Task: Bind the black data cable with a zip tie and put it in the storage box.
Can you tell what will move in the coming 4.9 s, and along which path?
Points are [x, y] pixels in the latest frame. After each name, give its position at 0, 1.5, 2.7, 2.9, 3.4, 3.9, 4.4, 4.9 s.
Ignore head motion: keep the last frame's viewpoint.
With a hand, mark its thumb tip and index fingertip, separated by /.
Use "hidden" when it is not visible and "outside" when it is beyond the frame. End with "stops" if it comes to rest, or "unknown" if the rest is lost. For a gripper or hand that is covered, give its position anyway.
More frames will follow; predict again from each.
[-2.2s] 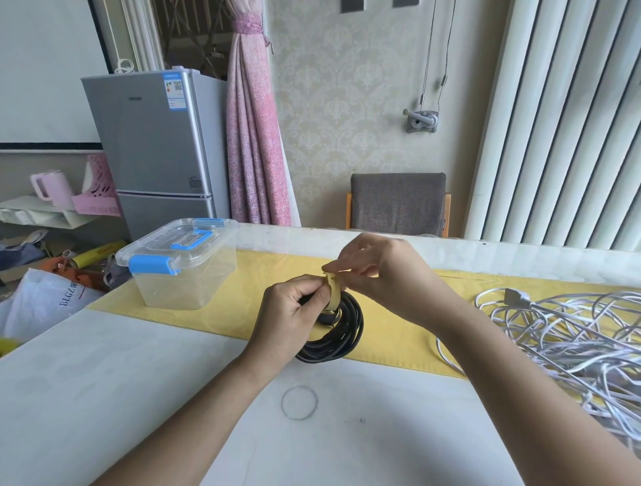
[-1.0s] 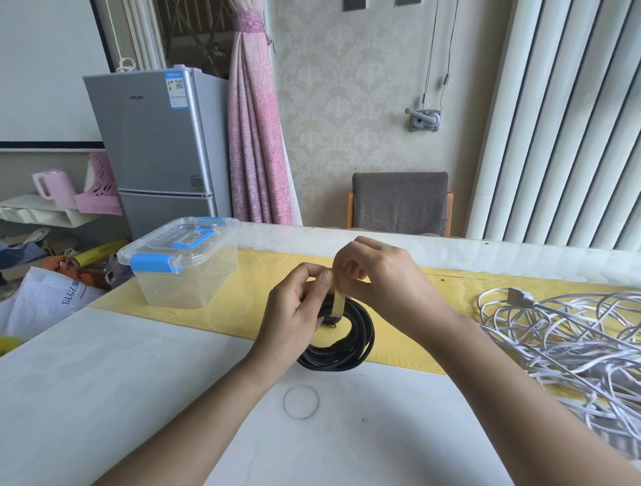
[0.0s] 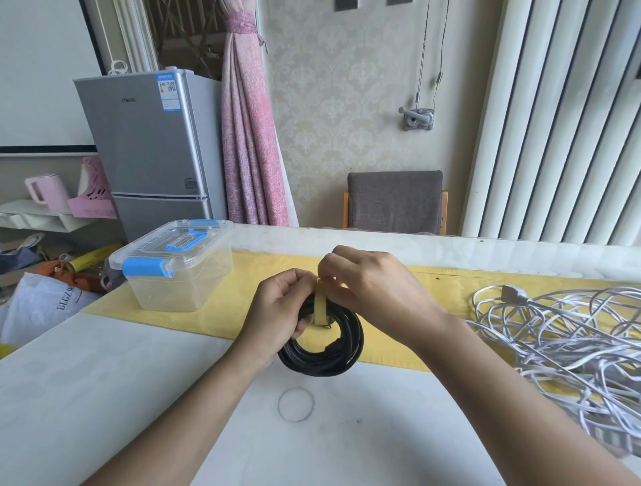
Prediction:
coiled black data cable: [322, 339] [331, 334] [347, 327] [350, 326] [331, 315] [327, 309] [321, 307] [323, 315]
yellow cable tie strap: [320, 305] [339, 290] [352, 276] [353, 276] [329, 277] [323, 282] [316, 277] [326, 281]
left hand: [315, 272]/[320, 294] [326, 267]/[317, 302] [366, 311]/[361, 283] [366, 304]/[356, 287] [333, 283]/[321, 277] [326, 283]/[326, 272] [316, 277]/[325, 275] [327, 280]/[319, 287]
right hand: [326, 279]/[330, 279] [337, 262]/[343, 272] [345, 246]/[360, 257] [346, 244]/[360, 256] [325, 268]/[330, 273] [325, 284]/[319, 280] [317, 294]/[313, 291] [318, 294]/[319, 272]

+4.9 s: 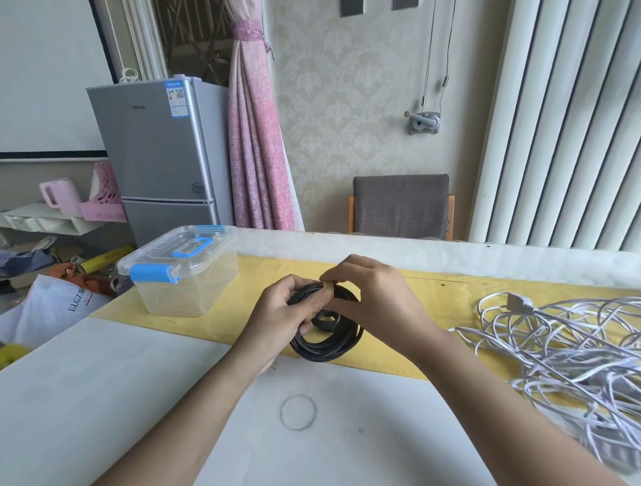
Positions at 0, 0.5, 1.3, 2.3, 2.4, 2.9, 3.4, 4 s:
coiled black data cable: [325, 323] [313, 337] [315, 333] [275, 303] [278, 304] [285, 303] [294, 299] [303, 295]
yellow cable tie strap: [329, 289] [322, 305] hidden hidden hidden hidden hidden hidden
clear plastic storage box with blue latches: [186, 281] [186, 281] [184, 281] [187, 340] [189, 339] [189, 341] [170, 346] [171, 351]
clear box lid with blue handle: [182, 251] [182, 251] [179, 250] [184, 303] [186, 302] [189, 303] [175, 306] [177, 302]
left hand: [329, 288]/[322, 295] [316, 281]/[311, 302] [211, 291]/[190, 252] [212, 361]/[196, 324] [193, 370]/[185, 325] [154, 370]/[132, 346] [155, 371]/[151, 338] [181, 371]/[169, 341]
right hand: [321, 301]/[322, 280] [327, 330]/[338, 309] [327, 313]/[332, 323] [271, 274]/[232, 268] [272, 277]/[237, 270] [267, 282]/[265, 270] [296, 281]/[273, 254] [290, 303]/[292, 299]

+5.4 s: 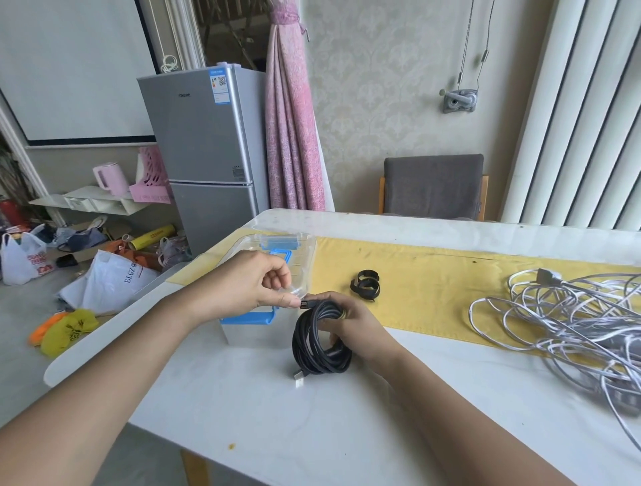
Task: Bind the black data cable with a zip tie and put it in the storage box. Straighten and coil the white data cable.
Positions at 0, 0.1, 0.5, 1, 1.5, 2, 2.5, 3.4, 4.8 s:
coiled black data cable: [322, 339] [321, 340] [315, 346] [316, 344] [330, 330] [348, 264] [284, 247] [286, 286] [286, 286]
clear plastic storage box with blue latches: [268, 302] [269, 302] [267, 303] [279, 294] [279, 294] [279, 294] [279, 294] [277, 273] [287, 271]
clear box lid with blue handle: [270, 266] [271, 264] [273, 263] [276, 254] [174, 260] [168, 316] [183, 318] stops
tangled white cable: [573, 326] [573, 326] [573, 326] [573, 326] [573, 326] [573, 326] [573, 326] [573, 326] outside
left hand: [304, 303]/[288, 292] [303, 299]/[288, 288] [298, 300]/[282, 287] [304, 275]/[287, 268] [136, 228]/[151, 249] [107, 347]/[107, 358] [242, 277]/[236, 288] [233, 258]/[228, 264] [541, 310]/[534, 320]
right hand: [315, 323]/[303, 303] [316, 323]/[305, 300] [299, 329]/[301, 287] [303, 327]/[318, 272] [316, 311]/[321, 271] [332, 259]/[328, 261] [279, 244]/[283, 246] [301, 247]/[295, 242] [625, 227]/[607, 248]

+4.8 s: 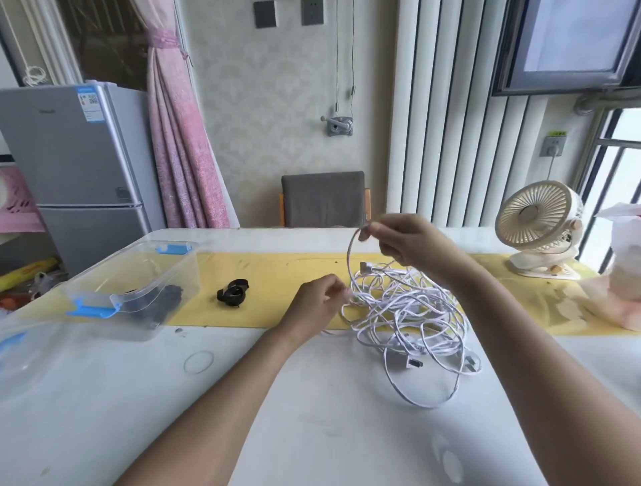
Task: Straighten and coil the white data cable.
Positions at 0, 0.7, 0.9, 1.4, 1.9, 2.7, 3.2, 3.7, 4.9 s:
tangled white cable: [409, 316] [364, 309] [367, 306] [360, 312] [322, 293] [321, 304] [335, 334] [332, 339] [350, 341]
left hand: [350, 292]/[346, 301] [260, 277]/[264, 267] [346, 277]/[329, 247] [348, 299]/[344, 299] [262, 261]/[261, 280] [245, 260]/[246, 206] [311, 368]/[360, 336] [347, 293]/[349, 302] [416, 327]/[410, 307]
right hand: [371, 222]/[362, 238] [392, 206]/[382, 216] [365, 237]/[353, 253] [386, 251]/[386, 255] [396, 275]/[403, 268] [394, 315]/[398, 309] [397, 318]/[411, 320] [377, 281]/[378, 279] [439, 319]/[437, 331]

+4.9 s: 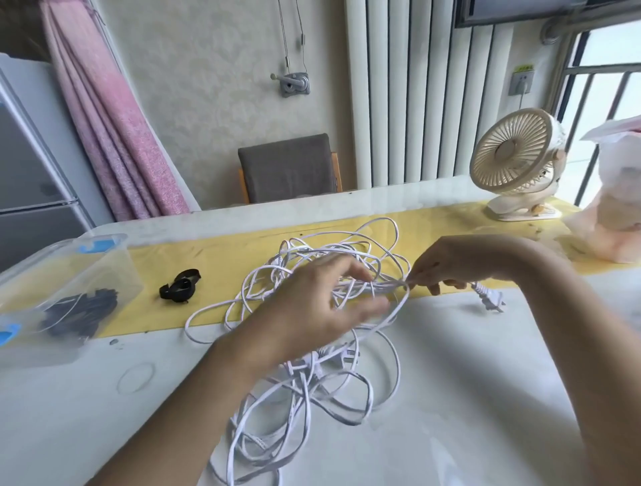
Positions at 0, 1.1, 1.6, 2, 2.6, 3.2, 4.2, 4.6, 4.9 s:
tangled white cable: [316, 326] [300, 328] [294, 317] [297, 317] [300, 311] [284, 304] [288, 300] [289, 301] [294, 307]
left hand: [387, 301]/[379, 276] [314, 283]/[302, 290] [294, 260]/[291, 269] [290, 250]/[296, 263] [299, 240]/[303, 255] [242, 227]/[250, 241] [265, 237]/[266, 255] [296, 248]/[300, 267] [305, 259]/[299, 280]
right hand: [417, 283]/[416, 298] [381, 266]/[369, 275] [379, 254]/[370, 264] [378, 246]/[375, 260] [352, 229]/[363, 223] [348, 216]/[317, 208] [402, 250]/[389, 215] [319, 272]/[334, 292] [315, 276]/[315, 293]

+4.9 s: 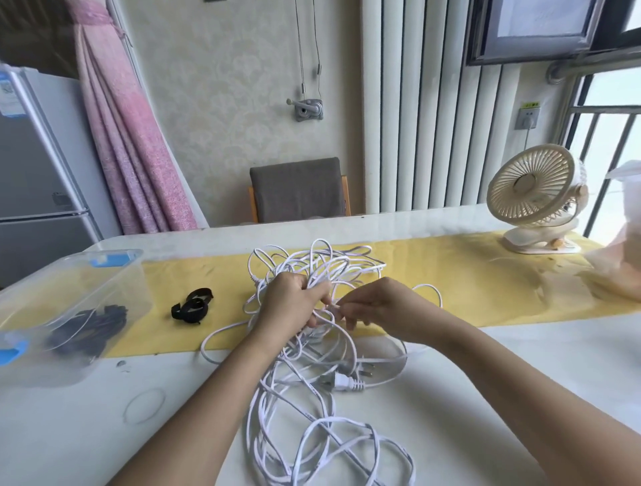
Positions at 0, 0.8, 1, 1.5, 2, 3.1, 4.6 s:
tangled white cable: [316, 336] [308, 336] [304, 337] [307, 337] [314, 331] [298, 322] [289, 312]
left hand: [325, 285]/[320, 307] [286, 252]/[282, 237] [280, 248]/[276, 234] [294, 347]/[316, 318] [334, 336]/[319, 310] [233, 293]/[260, 286] [367, 288]/[362, 246]
right hand: [339, 305]/[340, 323] [378, 292]/[376, 295] [333, 344]/[340, 350] [369, 265]/[368, 285] [520, 256]/[512, 255] [384, 283]/[387, 290] [408, 219]/[400, 240]

